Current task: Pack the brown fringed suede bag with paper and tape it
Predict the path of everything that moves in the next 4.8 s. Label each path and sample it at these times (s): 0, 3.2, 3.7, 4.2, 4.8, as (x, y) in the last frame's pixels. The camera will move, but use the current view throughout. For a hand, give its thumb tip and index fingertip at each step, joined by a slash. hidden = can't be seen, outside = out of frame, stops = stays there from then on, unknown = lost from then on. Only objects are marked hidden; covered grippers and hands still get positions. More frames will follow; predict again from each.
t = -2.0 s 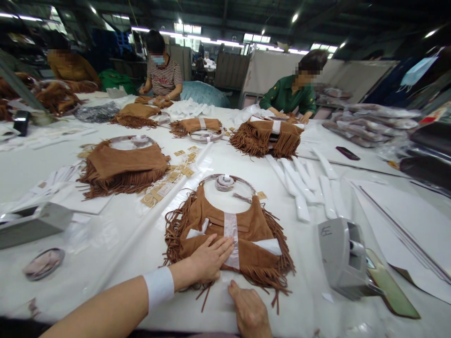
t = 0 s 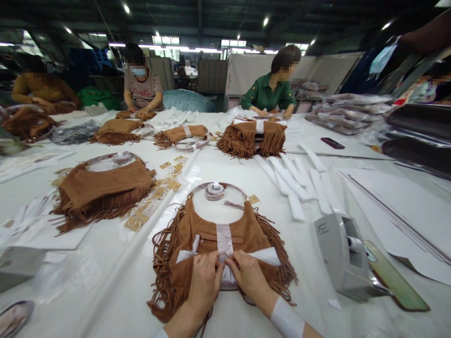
brown fringed suede bag: (223, 246) (225, 251) (225, 251) (226, 263) (219, 262)
piece of clear tape: hidden hidden (390, 321) (346, 310) (232, 264)

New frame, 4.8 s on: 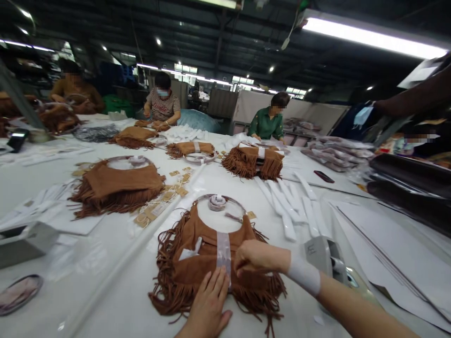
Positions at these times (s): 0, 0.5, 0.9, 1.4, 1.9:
brown fringed suede bag: (220, 261) (214, 255) (215, 255) (217, 255) (220, 252)
piece of clear tape: (233, 262) (220, 250) (220, 251) (223, 249) hidden
left hand: (225, 306)/(230, 276) (226, 306)/(229, 274) (226, 307)/(229, 274) (227, 305)/(230, 275) (216, 281)/(226, 268)
right hand: (241, 271)/(237, 275) (217, 254)/(222, 250) (223, 258)/(224, 252) (223, 244)/(226, 248) (225, 272)/(221, 249)

